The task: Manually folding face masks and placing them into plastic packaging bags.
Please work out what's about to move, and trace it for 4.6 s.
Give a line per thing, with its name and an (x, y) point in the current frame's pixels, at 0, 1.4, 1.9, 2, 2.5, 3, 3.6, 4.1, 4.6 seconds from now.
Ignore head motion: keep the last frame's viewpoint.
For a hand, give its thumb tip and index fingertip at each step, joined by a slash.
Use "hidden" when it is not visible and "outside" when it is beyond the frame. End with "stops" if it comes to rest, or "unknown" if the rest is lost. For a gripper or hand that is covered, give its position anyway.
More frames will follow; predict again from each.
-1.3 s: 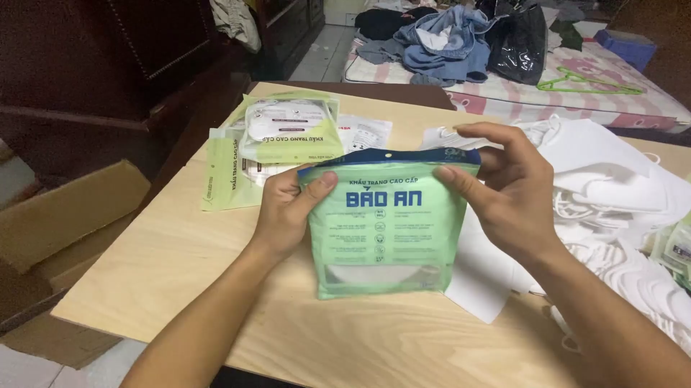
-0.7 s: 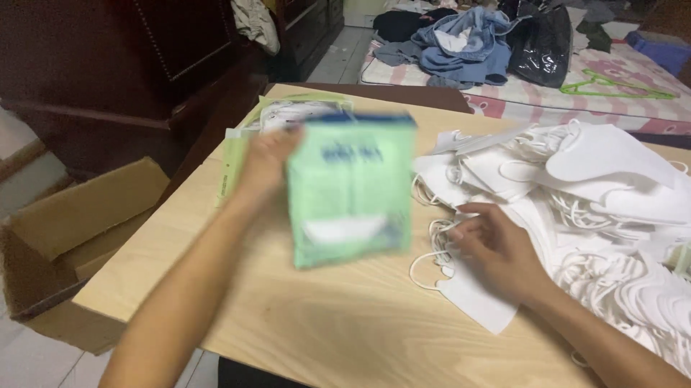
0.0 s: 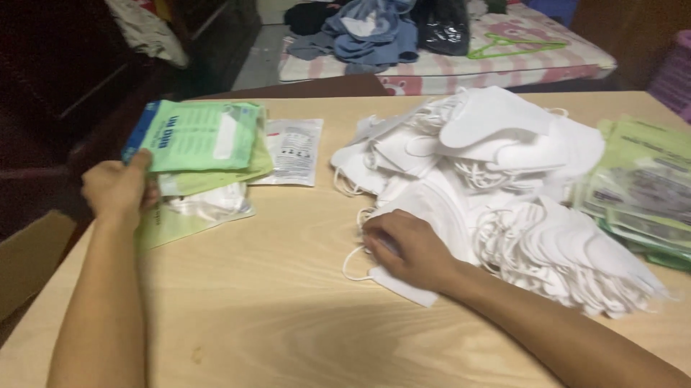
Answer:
stack of folded white masks: hidden (338, 251) (317, 230) (313, 233) (309, 228) (302, 217) (292, 204) (274, 192) (293, 213)
white face mask: hidden hidden hidden hidden (410, 51) (355, 267) (365, 262) (294, 191) (295, 212)
left hand: (147, 152)/(143, 174) (323, 250)/(326, 252) (297, 229)/(304, 226) (298, 231)/(305, 229) (290, 223)/(302, 223) (281, 205)/(297, 219) (262, 204)/(280, 195) (244, 190)/(272, 189) (273, 206)/(278, 190)
right hand: (368, 241)/(366, 233) (371, 250)/(376, 251) (445, 135)/(445, 99) (410, 144)/(403, 110) (440, 34)/(448, 30) (344, 270)/(347, 231) (370, 222)/(356, 205) (341, 180)/(337, 168) (329, 213)/(330, 208)

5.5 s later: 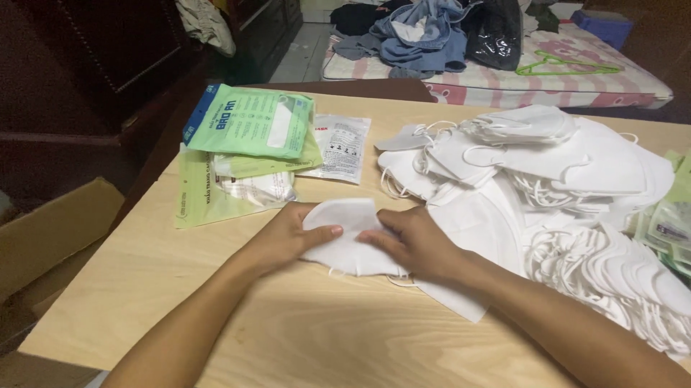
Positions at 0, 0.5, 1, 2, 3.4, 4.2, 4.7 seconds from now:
stack of folded white masks: (351, 237) (317, 195) (314, 193) (342, 210) (345, 210) (314, 189) (316, 188)
white face mask: (405, 138) (395, 142) (395, 135) (346, 208) hidden hidden hidden
white face mask: hidden hidden hidden hidden (409, 158) (400, 160) (400, 97)
left hand: (342, 230)/(339, 234) (298, 187)/(308, 191) (295, 183)/(302, 168) (330, 199)/(337, 207) (338, 206)/(340, 213) (295, 188)/(297, 190) (299, 177)/(304, 185)
right hand: (362, 234)/(382, 243) (411, 149)/(411, 146) (419, 97)/(425, 87) (363, 199)/(373, 173) (364, 221)/(379, 173) (404, 181)/(412, 169) (426, 132)/(431, 119)

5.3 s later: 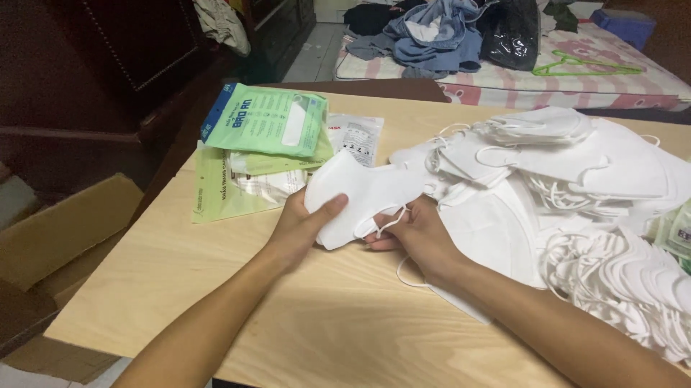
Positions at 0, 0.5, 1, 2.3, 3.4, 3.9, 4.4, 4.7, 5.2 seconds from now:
stack of folded white masks: (354, 200) (312, 163) (318, 172) (321, 190) (365, 231) (362, 232) (364, 230) (361, 231) (324, 181)
white face mask: hidden (410, 160) (402, 163) (401, 177) (382, 244) (391, 242) (387, 247) (383, 250) (421, 139)
left hand: (350, 192)/(347, 198) (295, 165)/(299, 179) (296, 172)/(304, 174) (305, 185)/(308, 166) (359, 234)/(372, 225) (362, 238)/(375, 225) (362, 234)/(375, 223) (357, 235)/(372, 228) (307, 178)/(311, 178)
right hand: (370, 215)/(374, 211) (398, 177)/(406, 166) (399, 178)/(412, 165) (421, 167)/(416, 158) (375, 217)/(369, 205) (392, 186)/(387, 185) (394, 178)/(394, 180) (373, 184)/(359, 174) (451, 149)/(472, 125)

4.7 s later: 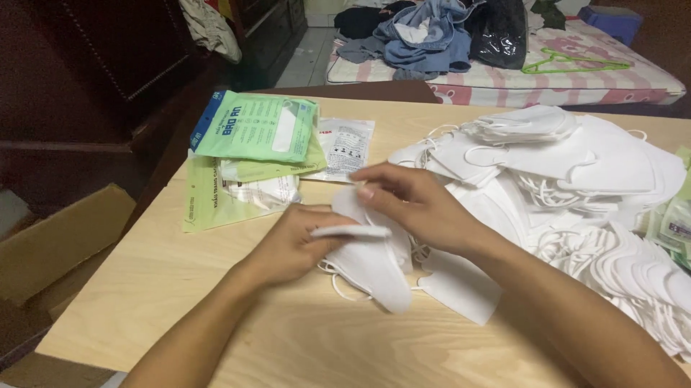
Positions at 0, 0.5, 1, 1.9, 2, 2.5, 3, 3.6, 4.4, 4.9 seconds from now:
stack of folded white masks: (354, 235) (316, 186) (324, 192) (340, 225) (342, 224) (355, 230) (345, 222) (316, 187) (345, 212) (350, 222)
white face mask: (376, 253) (411, 142) (409, 170) (342, 223) (344, 223) hidden hidden hidden hidden hidden
left hand: (350, 240)/(365, 232) (299, 184)/(303, 184) (301, 189)/(309, 177) (323, 195)/(343, 212) (347, 220)/(346, 218) (344, 229)/(357, 217) (332, 223)/(329, 228) (301, 187)/(301, 175) (327, 210)/(331, 203) (333, 223)/(339, 213)
right hand: (364, 188)/(350, 178) (441, 150)/(461, 125) (438, 165)/(436, 159) (380, 222)/(374, 216) (377, 229)/(372, 220) (362, 245)/(379, 218) (388, 229)/(399, 227) (629, 282)/(646, 255) unknown

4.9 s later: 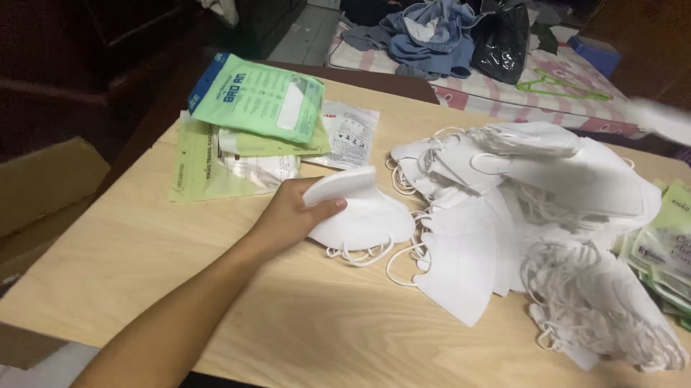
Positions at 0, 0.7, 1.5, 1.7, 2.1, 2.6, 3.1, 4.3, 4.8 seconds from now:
stack of folded white masks: (358, 210) (348, 210) (361, 222) (363, 225) (367, 224) (366, 225) (352, 215) (354, 229) (367, 217)
white face mask: hidden (394, 259) (365, 220) (365, 223) hidden hidden hidden hidden hidden
white face mask: hidden hidden hidden hidden hidden hidden (661, 309) (425, 166) (369, 215)
left hand: (341, 209)/(347, 200) (350, 195)/(352, 212) (361, 218)/(360, 208) (360, 221)/(358, 215) (360, 225)/(369, 214) (355, 230)/(351, 226) (339, 216)/(335, 209) (351, 208)/(355, 198) (371, 204)/(363, 211)

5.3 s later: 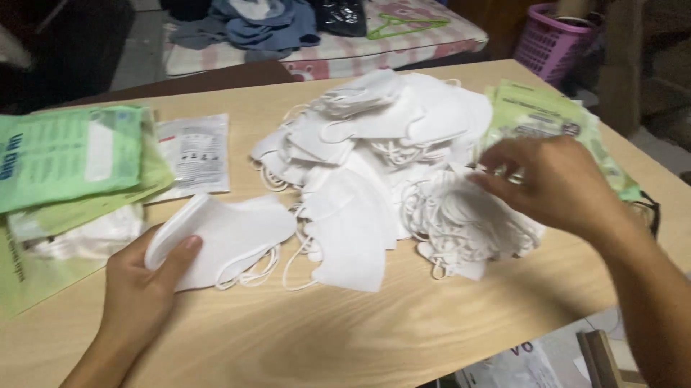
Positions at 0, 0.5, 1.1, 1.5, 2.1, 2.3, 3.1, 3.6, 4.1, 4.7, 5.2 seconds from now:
stack of folded white masks: (219, 239) (219, 239) (222, 242) (224, 242) (187, 247) (208, 248) (221, 251) (204, 250) (208, 242) (203, 241) (214, 243)
white face mask: hidden (501, 200) (534, 177) (470, 138) (242, 222) (234, 221) hidden hidden hidden hidden hidden
left hand: (194, 240)/(195, 244) (194, 242)/(193, 250) (197, 243)/(203, 237) (197, 239)/(202, 238) (182, 234)/(192, 226) (169, 226)/(190, 220) (213, 259)/(200, 226) (193, 253)/(190, 233) (194, 243)/(178, 200) (193, 244)/(162, 191) (187, 246)/(181, 230)
right hand: (466, 181)/(478, 177) (500, 207)/(523, 220) (561, 126)/(567, 124) (503, 68)/(519, 68) (252, 166)/(254, 154) (263, 183)/(268, 167) (258, 250)/(259, 239) (217, 264)/(209, 193) (219, 270)/(202, 194) (224, 245)/(233, 224) (239, 240)/(246, 222)

